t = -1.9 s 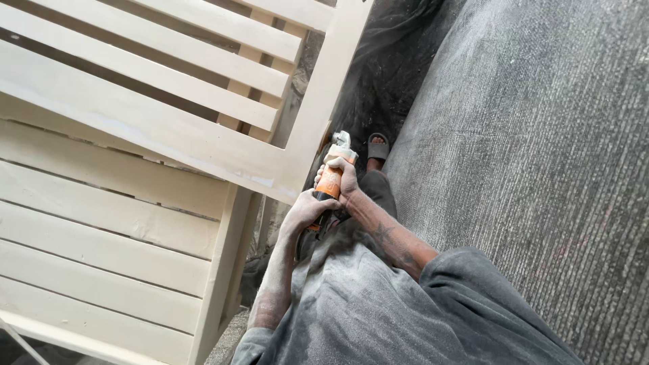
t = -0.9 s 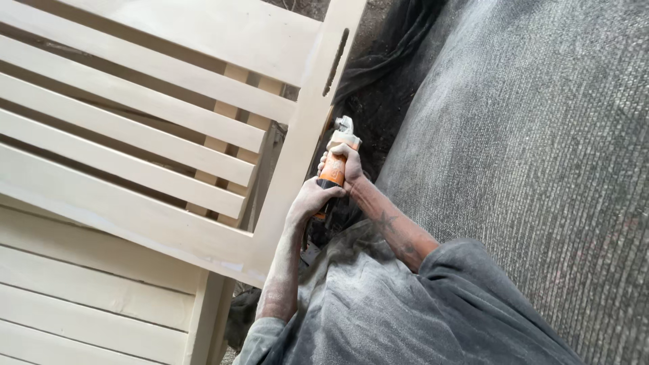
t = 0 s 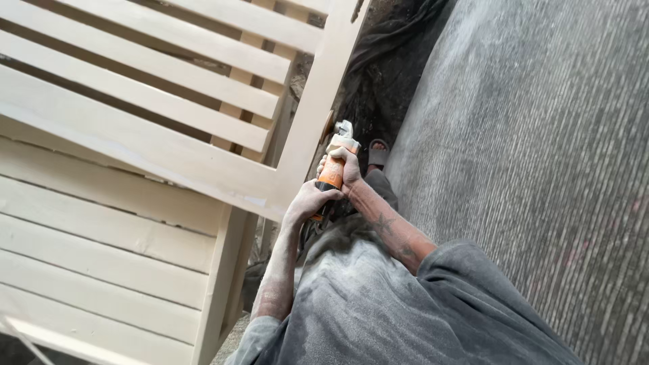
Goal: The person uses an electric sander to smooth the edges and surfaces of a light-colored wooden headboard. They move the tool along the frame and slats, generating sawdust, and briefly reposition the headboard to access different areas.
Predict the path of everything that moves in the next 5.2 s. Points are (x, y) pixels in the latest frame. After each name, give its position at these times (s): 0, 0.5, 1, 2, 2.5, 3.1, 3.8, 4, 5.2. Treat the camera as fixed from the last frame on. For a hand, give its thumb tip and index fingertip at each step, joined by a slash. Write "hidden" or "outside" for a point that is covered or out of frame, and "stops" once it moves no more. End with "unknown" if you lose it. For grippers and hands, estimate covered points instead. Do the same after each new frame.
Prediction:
orange and black electric sander: (333, 169) (319, 208) (309, 241) (306, 255) (310, 240) (333, 189) (328, 204) (322, 220) (314, 236)
left hand: (341, 195)/(335, 191) (327, 234)/(323, 228) (315, 268)/(310, 263) (312, 284)/(308, 279) (317, 268)/(312, 261) (339, 215)/(333, 209) (335, 230)/(329, 223) (329, 248)/(324, 242) (320, 263)/(315, 256)
right hand: (333, 153)/(329, 150) (319, 189)/(314, 191) (307, 223)/(304, 225) (304, 238)/(300, 239) (310, 223)/(306, 223) (332, 172)/(328, 172) (327, 187)/(322, 189) (321, 204)/(317, 205) (314, 219)/(309, 221)

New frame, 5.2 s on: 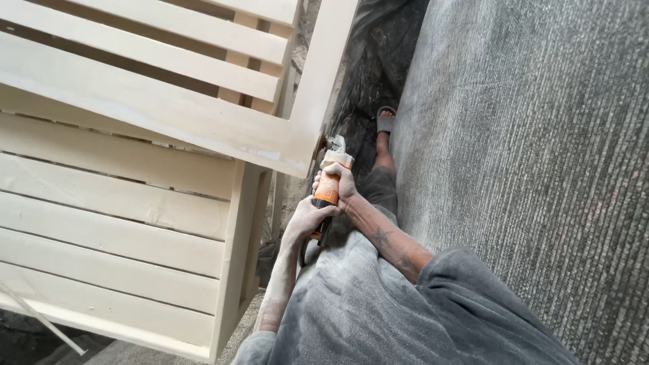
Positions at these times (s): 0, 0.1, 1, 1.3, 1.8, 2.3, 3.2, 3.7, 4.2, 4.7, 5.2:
orange and black electric sander: (329, 186) (326, 194) (334, 172) (331, 185) (338, 167) (328, 190) (331, 189) (326, 201) (326, 205) (339, 167) (355, 94)
left hand: (337, 209)/(331, 205) (333, 219)/(326, 217) (342, 195)/(335, 191) (339, 209)/(334, 204) (347, 192)/(340, 187) (337, 213)/(330, 208) (337, 215)/(331, 212) (333, 226)/(328, 223) (333, 233)/(327, 227) (348, 192)/(341, 187) (366, 117)/(359, 117)
right hand: (327, 169)/(321, 172) (324, 178)/(319, 182) (334, 155)/(328, 157) (330, 169)/(324, 172) (338, 151)/(331, 154) (328, 174)/(321, 176) (329, 173)/(325, 175) (325, 185)/(320, 187) (324, 190)/(320, 191) (339, 150)/(332, 151) (352, 78)/(347, 82)

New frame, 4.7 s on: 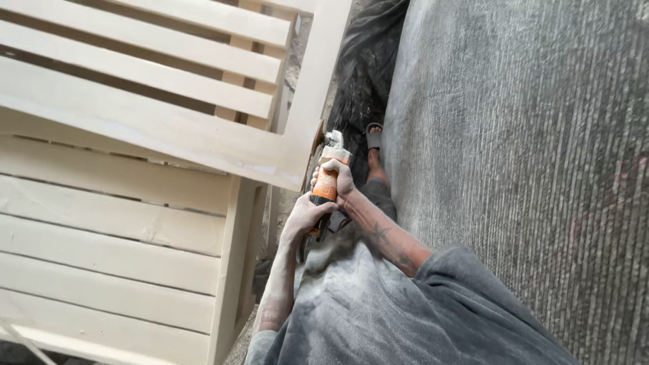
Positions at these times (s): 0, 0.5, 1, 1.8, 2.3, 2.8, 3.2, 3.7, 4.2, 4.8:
orange and black electric sander: (326, 182) (335, 114) (350, 27) (333, 94) (325, 138) (332, 101) (344, 60) (354, 10) outside (328, 117)
left hand: (336, 206)/(329, 202) (346, 134)/(340, 134) (364, 44)/(354, 48) (343, 115)/(337, 114) (335, 160)/(329, 157) (343, 120)/(337, 121) (356, 77)/(350, 81) (366, 23)/(358, 31) (362, 11)/(354, 19) (340, 136)/(334, 136)
right hand: (325, 167)/(319, 169) (331, 99)/(327, 103) (348, 10)/(342, 18) (328, 79)/(325, 82) (321, 123)/(317, 125) (329, 87)/(325, 88) (341, 46)/(337, 51) outside/(346, 1) outside (325, 101)/(321, 105)

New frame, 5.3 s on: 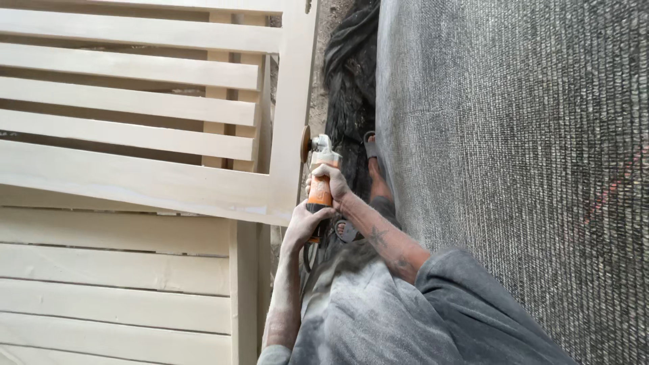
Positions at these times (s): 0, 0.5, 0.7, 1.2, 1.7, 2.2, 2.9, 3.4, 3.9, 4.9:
orange and black electric sander: (320, 189) (329, 106) (332, 76) (335, 5) (326, 87) (314, 188) (310, 244) (310, 257) (314, 216) (365, 115)
left hand: (331, 211)/(326, 205) (341, 126)/(334, 125) (344, 93)/(338, 96) (348, 23)/(340, 28) (339, 108)/(334, 108) (326, 212)/(323, 208) (321, 270)/(318, 263) (319, 283)/(314, 272) (325, 241)/(319, 234) (355, 132)/(343, 135)
right hand: (315, 172)/(312, 173) (324, 90)/(321, 94) (327, 60)/(324, 64) outside (322, 70)/(317, 74) (311, 173)/(308, 170) (305, 228)/(302, 229) (305, 240)/(301, 242) (309, 200)/(306, 203) (363, 92)/(355, 95)

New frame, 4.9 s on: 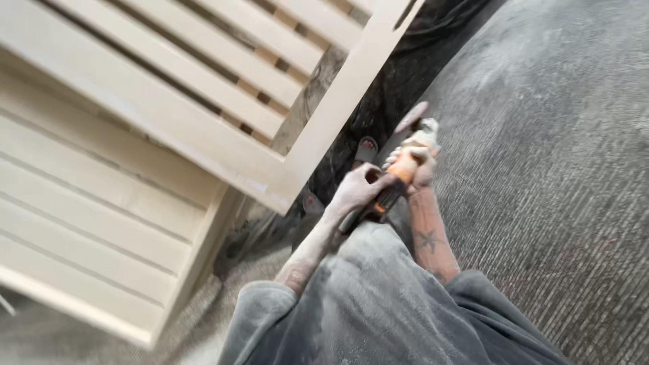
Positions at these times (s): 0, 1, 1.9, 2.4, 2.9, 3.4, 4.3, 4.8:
orange and black electric sander: (403, 170) (360, 268) (428, 177) (462, 148) (441, 153) (362, 190) (337, 190) (354, 163)
cream slatted wooden headboard: (218, 46) (299, 98) (224, 50) (196, 1) (204, 9) (209, 38) outside outside
left hand: (388, 181)/(373, 173) (282, 229)/(283, 218) (316, 159)/(314, 128) (351, 123)/(339, 89) (354, 126)/(345, 77) (311, 187)/(306, 177) (340, 215)/(332, 210) (359, 187)/(351, 183)
right hand: (412, 152)/(402, 146) (365, 252)/(358, 240) (442, 153)/(430, 149) (474, 127)/(460, 125) (453, 134)/(442, 129) (367, 178)/(359, 175) (339, 175)/(335, 172) (358, 146)/(352, 144)

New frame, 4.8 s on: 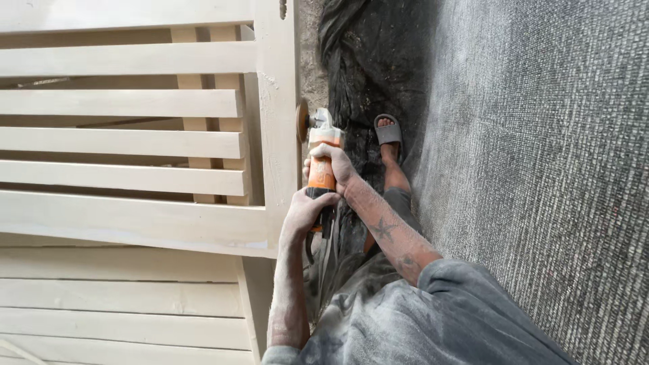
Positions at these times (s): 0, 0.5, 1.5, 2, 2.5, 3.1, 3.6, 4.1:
orange and black electric sander: (321, 171) (321, 190) (320, 119) (322, 65) (323, 135) (321, 217) (322, 245) (320, 188)
left hand: (337, 196)/(331, 194) (335, 218)/(329, 212) (333, 144)/(328, 142) (337, 89)/(332, 92) (337, 161)/(331, 157) (336, 243)/(329, 236) (336, 270)/(329, 261) (335, 212)/(330, 206)
right hand: (315, 151)/(311, 151) (314, 173)/(309, 171) (314, 101)/(310, 100) (315, 46)/(310, 47) (314, 118)/(310, 118) (314, 201)/(310, 197) (313, 227)/(310, 222) (312, 169)/(308, 167)

